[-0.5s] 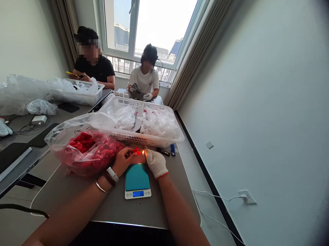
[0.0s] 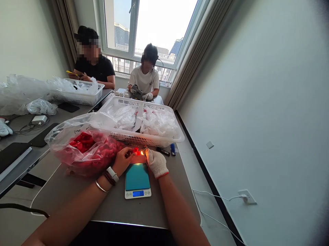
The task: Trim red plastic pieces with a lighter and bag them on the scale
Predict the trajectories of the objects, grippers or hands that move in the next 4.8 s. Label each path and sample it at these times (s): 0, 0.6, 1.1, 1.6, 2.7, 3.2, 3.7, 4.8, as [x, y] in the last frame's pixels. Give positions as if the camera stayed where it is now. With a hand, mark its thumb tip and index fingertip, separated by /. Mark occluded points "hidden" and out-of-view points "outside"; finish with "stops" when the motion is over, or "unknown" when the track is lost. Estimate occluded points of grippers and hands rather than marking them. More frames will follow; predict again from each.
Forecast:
small red piece: [136, 151] [134, 150] [136, 153] [137, 153] [135, 154] [136, 152] [137, 152] [132, 157]
left hand: [137, 152]/[135, 153] [136, 151]/[135, 150] [137, 153]/[136, 156] [137, 154]/[137, 150] [135, 151]/[133, 160] [136, 152]/[136, 156] [136, 154]/[138, 150] [132, 152]/[131, 161]
right hand: [148, 150]/[146, 156] [149, 151]/[148, 149] [141, 157]/[138, 156] [141, 154]/[137, 157] [136, 160]/[135, 157] [137, 156]/[137, 156] [140, 154]/[137, 157] [134, 160]/[133, 160]

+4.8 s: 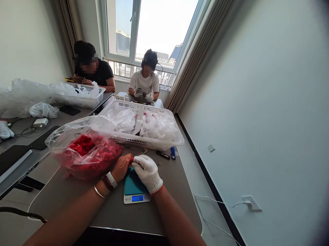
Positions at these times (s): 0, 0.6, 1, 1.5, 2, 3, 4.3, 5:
small red piece: [132, 160] [134, 159] [134, 158] [134, 160] hidden hidden hidden [119, 175]
small white translucent bag: hidden hidden hidden hidden hidden hidden [118, 127] [126, 197]
left hand: [131, 155]/[131, 164] [134, 155]/[134, 160] [134, 158]/[136, 159] [134, 156]/[133, 163] [135, 157]/[134, 163] [132, 153]/[134, 155] unknown
right hand: [134, 163]/[132, 163] [136, 162]/[132, 161] [137, 161]/[133, 163] [136, 164]/[133, 163] [136, 163]/[133, 165] [118, 115]/[118, 114] [126, 124]/[126, 126] [145, 195]/[139, 185]

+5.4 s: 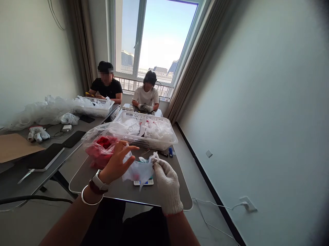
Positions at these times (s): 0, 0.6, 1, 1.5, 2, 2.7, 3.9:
small white translucent bag: [141, 170] [138, 173] [140, 166] [138, 171] [142, 169] [161, 167] [160, 128]
left hand: [136, 156]/[139, 151] [135, 156]/[140, 144] [138, 168]/[133, 149] [134, 167]/[134, 153] unknown
right hand: [155, 162]/[152, 160] [141, 163]/[141, 157] [145, 160]/[142, 159] [140, 161]/[138, 159] [145, 163]/[142, 164] [173, 154]/[172, 157] [162, 117]/[164, 119]

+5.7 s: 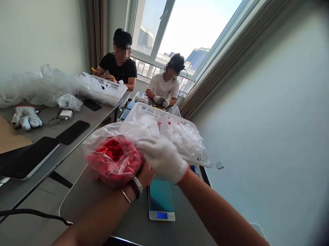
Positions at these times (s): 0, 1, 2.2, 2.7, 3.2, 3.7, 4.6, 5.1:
small red piece: hidden [162, 175] [160, 190] [160, 190] [159, 188] [161, 177] [156, 167] [157, 168]
translucent lighter: [176, 179] [176, 179] [176, 179] [176, 179] [176, 179] [179, 178] [184, 177] [181, 181]
right hand: [145, 148]/[138, 146] [164, 177]/[160, 172] [191, 217]/[197, 206] [186, 211]/[191, 198] [173, 180]/[170, 171] [175, 173]/[175, 170] [194, 174]/[182, 173] [187, 175]/[178, 178]

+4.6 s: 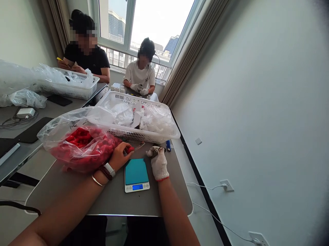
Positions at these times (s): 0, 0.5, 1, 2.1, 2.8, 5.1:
translucent lighter: [154, 152] [152, 155] [152, 152] [147, 150] [149, 155] [148, 155]
right hand: [162, 147]/[153, 149] [157, 149]/[150, 154] [151, 151]/[151, 149] [148, 151]/[147, 147] [154, 149]/[147, 153] [147, 153]/[146, 148]

